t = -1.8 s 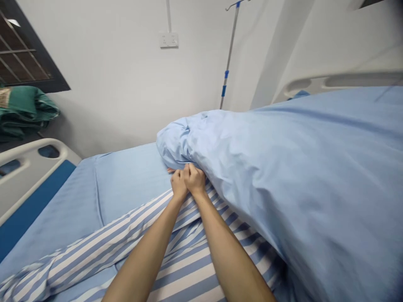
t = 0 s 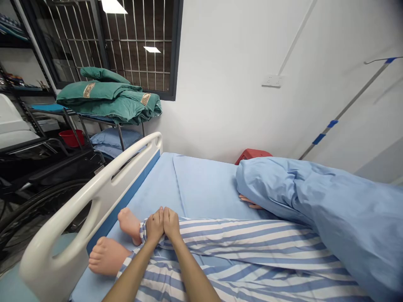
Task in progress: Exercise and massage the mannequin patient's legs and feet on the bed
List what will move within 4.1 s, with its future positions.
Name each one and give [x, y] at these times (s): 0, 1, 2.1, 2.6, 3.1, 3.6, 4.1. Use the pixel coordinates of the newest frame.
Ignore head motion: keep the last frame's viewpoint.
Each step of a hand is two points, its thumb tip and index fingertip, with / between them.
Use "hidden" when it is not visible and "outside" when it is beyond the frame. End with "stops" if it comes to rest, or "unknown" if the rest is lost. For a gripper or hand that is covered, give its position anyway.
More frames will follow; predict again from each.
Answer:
mannequin patient in striped pajamas: [227, 258] [235, 264] [247, 269] [258, 275] [256, 274] [255, 270] [262, 272]
left hand: [161, 214]/[163, 214] [174, 212]/[176, 212] [193, 207]/[191, 215] [201, 208]/[202, 216] [210, 206]/[209, 214] [217, 209]/[219, 216] [229, 207]/[228, 215]
right hand: [164, 209]/[161, 219] [179, 207]/[176, 217] [197, 204]/[193, 214] [205, 201]/[202, 209] [215, 206]/[209, 213] [219, 202]/[219, 211] [237, 204]/[234, 214]

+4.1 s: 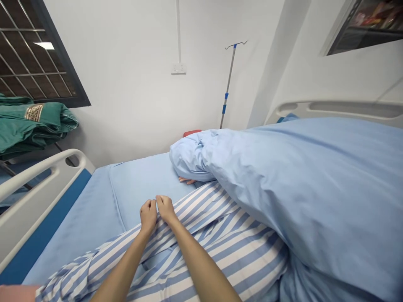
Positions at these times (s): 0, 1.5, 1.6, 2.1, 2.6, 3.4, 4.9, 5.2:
mannequin patient in striped pajamas: [186, 245] [188, 242] [188, 243] [191, 238] [193, 240] [196, 240] [176, 258] [172, 265]
left hand: [154, 201]/[154, 209] [176, 189]/[181, 193] [177, 189]/[181, 193] [184, 177]/[189, 184] [190, 184]/[194, 190] [201, 182]/[199, 180] unknown
right hand: [158, 195]/[158, 205] [177, 183]/[180, 192] [179, 184]/[181, 192] [190, 178]/[188, 186] [190, 178]/[190, 186] [199, 175]/[198, 180] [195, 270]/[198, 275] [194, 271]/[198, 274]

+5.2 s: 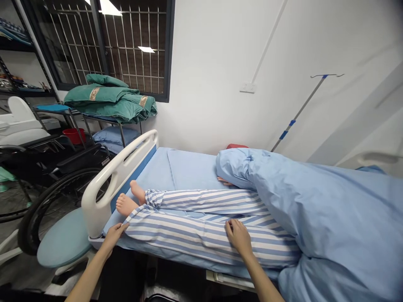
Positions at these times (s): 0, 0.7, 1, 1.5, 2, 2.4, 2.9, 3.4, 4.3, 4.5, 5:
left hand: [131, 222]/[123, 232] [141, 204]/[136, 209] [141, 206]/[139, 201] unknown
right hand: [227, 222]/[228, 226] [228, 223]/[229, 227] [228, 223]/[230, 227] [229, 224]/[230, 228] [228, 224]/[229, 228] [226, 224]/[228, 228] [181, 203]/[182, 210] [157, 200]/[156, 209] [156, 198]/[152, 206] [158, 197]/[153, 205] [159, 195]/[155, 203]

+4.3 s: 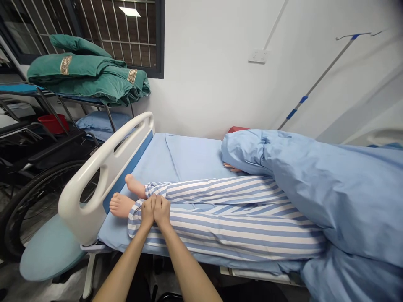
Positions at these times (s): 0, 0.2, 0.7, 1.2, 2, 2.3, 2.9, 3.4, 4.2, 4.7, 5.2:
mannequin patient in striped pajamas: [214, 211] [212, 211] [211, 210] [211, 208] [209, 211] [207, 212] stops
right hand: [158, 195]/[154, 205] [161, 194]/[155, 204] [162, 192]/[157, 201] [166, 197]/[162, 205] [171, 190]/[169, 201] [174, 196]/[168, 205] [182, 192]/[174, 202] [182, 196]/[176, 203] [190, 191]/[181, 200] [191, 197]/[183, 202] [198, 194]/[188, 201]

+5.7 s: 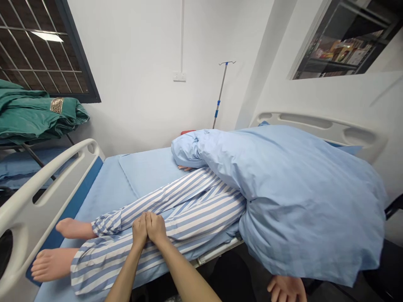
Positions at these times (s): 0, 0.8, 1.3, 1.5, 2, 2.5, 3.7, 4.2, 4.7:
left hand: [145, 212]/[148, 222] [153, 208]/[156, 218] [157, 207]/[159, 218] [158, 202]/[160, 214] [163, 207]/[166, 218] [165, 204]/[167, 215] [174, 200]/[178, 211] [177, 205]/[180, 209] [180, 205]/[183, 212]
right hand: [148, 211]/[145, 219] [155, 203]/[151, 215] [161, 206]/[156, 216] [165, 203]/[160, 215] [165, 201]/[162, 212] [169, 205]/[165, 215] [180, 201]/[175, 211] [182, 199]/[177, 209] [185, 202]/[182, 209]

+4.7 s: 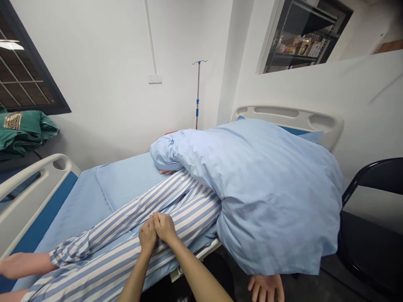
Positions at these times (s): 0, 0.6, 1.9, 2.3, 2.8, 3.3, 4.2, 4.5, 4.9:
left hand: [151, 217]/[156, 224] [155, 208]/[158, 219] [165, 206]/[169, 216] [166, 206]/[169, 217] [169, 197]/[170, 208] [172, 204]/[175, 214] [179, 200]/[183, 206] [179, 200]/[185, 208] [184, 197]/[188, 207]
right hand: [156, 213]/[154, 222] [162, 206]/[159, 218] [169, 203]/[166, 214] [167, 200]/[166, 210] [173, 198]/[171, 209] [173, 196]/[171, 207] [182, 197]/[180, 207] [184, 194]/[184, 202] [188, 196]/[186, 204]

